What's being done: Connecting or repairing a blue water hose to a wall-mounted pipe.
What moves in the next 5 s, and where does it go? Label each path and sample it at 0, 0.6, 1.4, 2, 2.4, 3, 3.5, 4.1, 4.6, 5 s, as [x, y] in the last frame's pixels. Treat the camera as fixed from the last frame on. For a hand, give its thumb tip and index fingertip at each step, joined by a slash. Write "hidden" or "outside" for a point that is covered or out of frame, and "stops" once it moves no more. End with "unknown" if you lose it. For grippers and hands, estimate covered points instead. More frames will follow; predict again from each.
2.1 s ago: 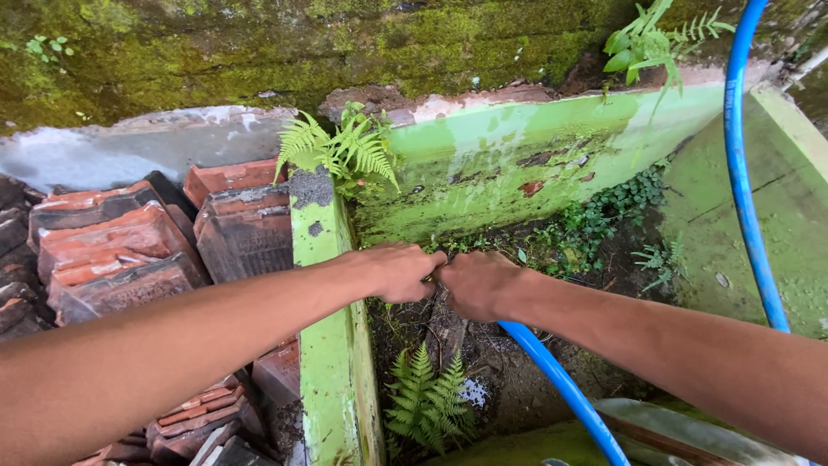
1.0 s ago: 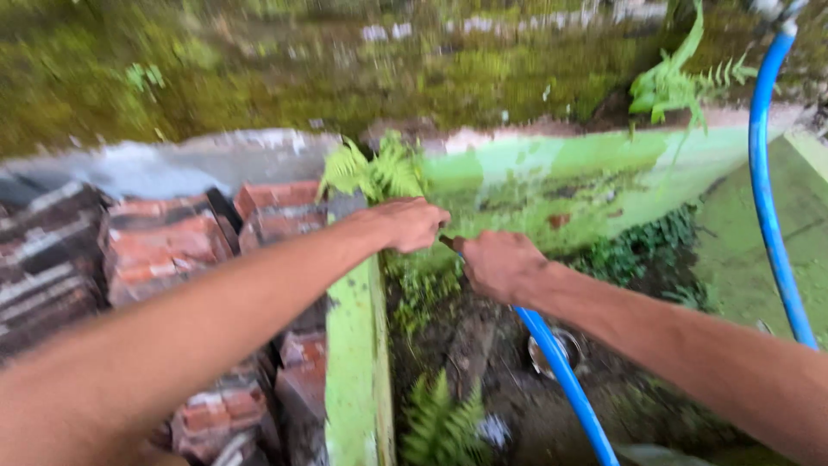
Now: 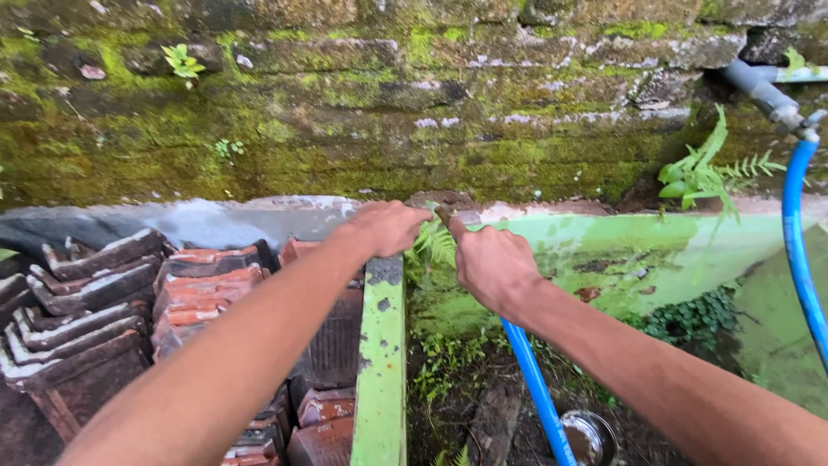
left hand: [402, 232]/[424, 222] [381, 222]/[403, 213] [392, 243]/[414, 225] [444, 208]/[449, 229] [441, 216]/[443, 232] [441, 205]/[439, 217] [413, 204]/[431, 209] [406, 225]/[438, 224] [416, 225]/[432, 230] [425, 217]/[447, 210]
right hand: [470, 251]/[466, 228] [481, 248]/[472, 215] [471, 251]/[468, 221] [470, 260]/[469, 248] [459, 260]/[461, 243] [464, 245]/[463, 233] [468, 245]/[474, 243] [465, 265]/[468, 255] [460, 265]/[462, 250] [467, 245]/[471, 235]

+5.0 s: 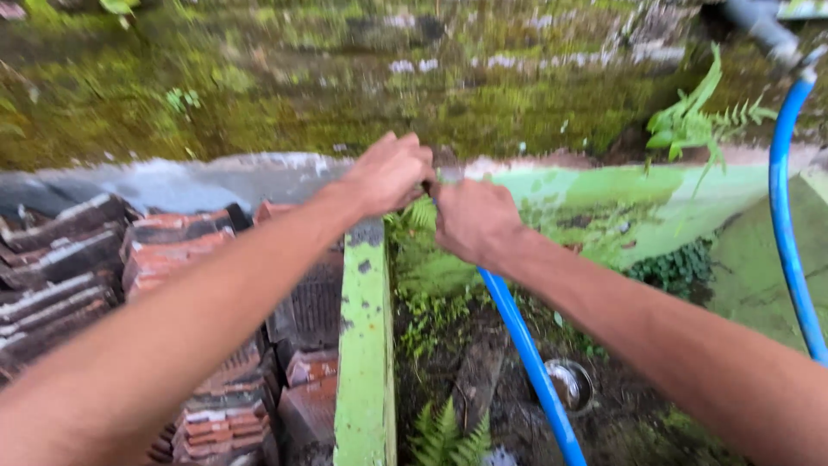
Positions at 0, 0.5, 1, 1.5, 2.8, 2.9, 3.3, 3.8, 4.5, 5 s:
blue water hose with nozzle: [524, 343] [522, 346] [520, 346] [529, 351] [590, 407] [592, 406] [607, 416] [604, 422] [595, 412] [570, 414]
left hand: [408, 191]/[431, 184] [419, 204]/[432, 198] [417, 210]/[429, 211] [425, 211]/[426, 209] [455, 301]/[457, 310] [463, 298]/[456, 306] [478, 287]/[483, 297] [488, 275]/[507, 290] [472, 300]/[499, 279] [427, 309]/[461, 287]
right hand: [451, 218]/[455, 208] [455, 228]/[459, 219] [456, 229]/[458, 220] [464, 239]/[464, 234] [506, 324]/[499, 314] [512, 324]/[506, 316] [534, 320]/[534, 317] [536, 323]/[545, 315] [538, 311]/[539, 310] [514, 319]/[510, 322]

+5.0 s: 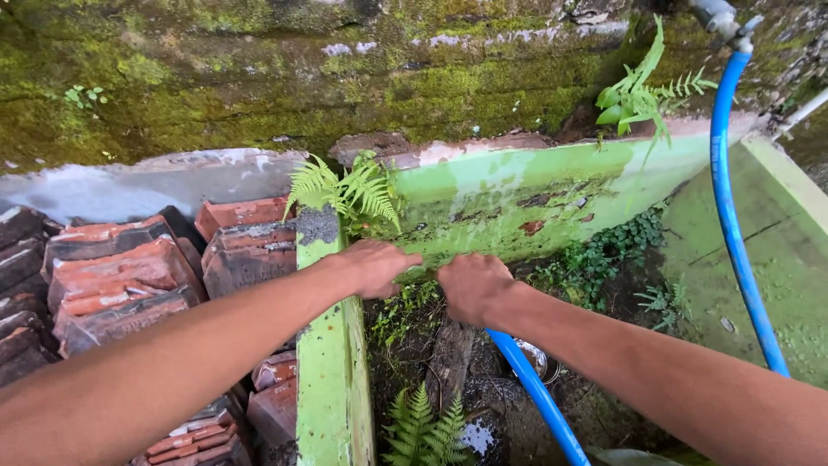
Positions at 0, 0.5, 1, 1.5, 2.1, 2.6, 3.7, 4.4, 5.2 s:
blue water hose with nozzle: [534, 384] [526, 385] [552, 382] [561, 391] [591, 401] [579, 398] [577, 399] [582, 398] [571, 395]
left hand: [385, 290]/[420, 263] [370, 301]/[399, 275] [382, 303]/[401, 273] [438, 281]/[465, 251] [439, 279]/[463, 248] [412, 289]/[435, 267] [551, 245]/[538, 253] [586, 261]/[565, 273] [551, 272]/[533, 278]
right hand: [475, 293]/[472, 296] [457, 312]/[455, 317] [491, 300]/[493, 300] [514, 294]/[516, 286] [555, 304]/[557, 290] [541, 301]/[544, 287] [524, 289]/[524, 277] [516, 287]/[520, 281] [504, 286]/[498, 284]

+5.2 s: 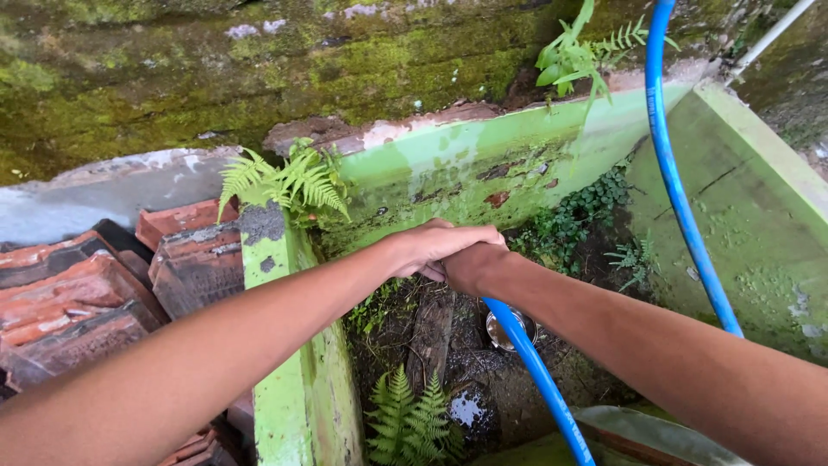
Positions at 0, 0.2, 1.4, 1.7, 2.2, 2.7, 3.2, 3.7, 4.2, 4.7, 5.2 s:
blue water hose with nozzle: [532, 362] [520, 360] [503, 371] [505, 371] [521, 361] [497, 359] [485, 347] [507, 344] [543, 343] [533, 340] [568, 340]
left hand: [499, 242]/[486, 251] [482, 244]/[473, 257] [444, 266]/[433, 280] [445, 265]/[434, 279] [473, 249]/[462, 265] [497, 242]/[481, 265] [471, 245]/[479, 261] [478, 229]/[486, 241] [500, 213]/[496, 224] [516, 200]/[506, 217] [557, 200]/[522, 187]
right hand: [458, 262]/[454, 260] [439, 274]/[438, 277] [415, 304]/[406, 299] [417, 301]/[408, 298] [437, 275]/[434, 277] [454, 286]/[459, 285] [467, 266]/[470, 290] [471, 258]/[478, 277] [486, 234]/[495, 248] [499, 254]/[509, 253] [532, 250]/[541, 251]

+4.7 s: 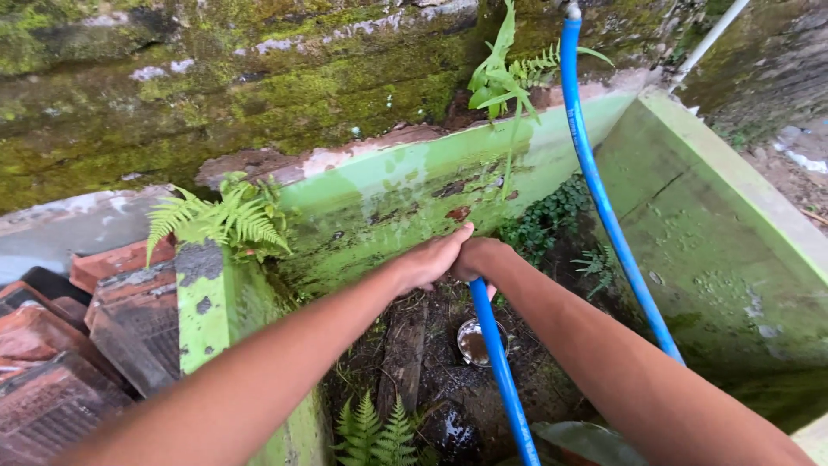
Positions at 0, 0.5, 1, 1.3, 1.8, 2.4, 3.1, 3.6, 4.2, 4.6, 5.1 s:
blue water hose with nozzle: [498, 359] [529, 359] [624, 389] [627, 362] [604, 334] [595, 277] [552, 230] [556, 273] [684, 300] [663, 289] [664, 272]
left hand: [466, 220]/[464, 235] [504, 219]/[475, 205] [541, 226]/[536, 213] [522, 202]/[528, 201] [542, 180]/[544, 190] [566, 121]/[563, 139] [499, 70]/[506, 98] [526, 91]/[517, 114] [656, 89]/[653, 108] [651, 101]/[636, 128] [649, 92]/[623, 127]
right hand: [461, 272]/[471, 270] [489, 269]/[500, 268] [566, 243]/[574, 251] [575, 216]/[582, 220] [538, 189]/[557, 203] [564, 147]/[569, 144] [534, 115]/[541, 103] [525, 114]/[534, 115] [649, 94]/[656, 119] [627, 130]/[646, 153] [629, 179]/[659, 188]

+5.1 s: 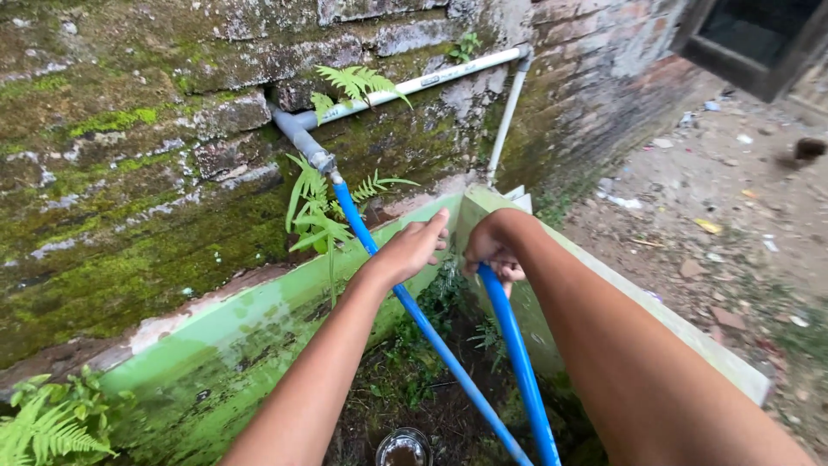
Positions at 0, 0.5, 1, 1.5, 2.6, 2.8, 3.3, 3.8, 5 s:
blue water hose with nozzle: [517, 352] [534, 354] [567, 361] [553, 356] [564, 374] [566, 374] [565, 389] [564, 379] [565, 373]
left hand: [441, 210]/[444, 232] [459, 217]/[442, 227] [470, 234]/[465, 241] [486, 227]/[481, 239] [474, 220]/[484, 237] [476, 225]/[480, 240] [453, 265]/[458, 247] [475, 246]/[471, 244] [464, 249]/[460, 239]
right hand: [465, 273]/[490, 277] [496, 278]/[508, 295] [524, 264]/[526, 269] [500, 245]/[511, 253] [516, 255]/[516, 226] [520, 252]/[511, 224] [520, 246]/[511, 236] [521, 248]/[509, 229] [528, 238]/[512, 210]

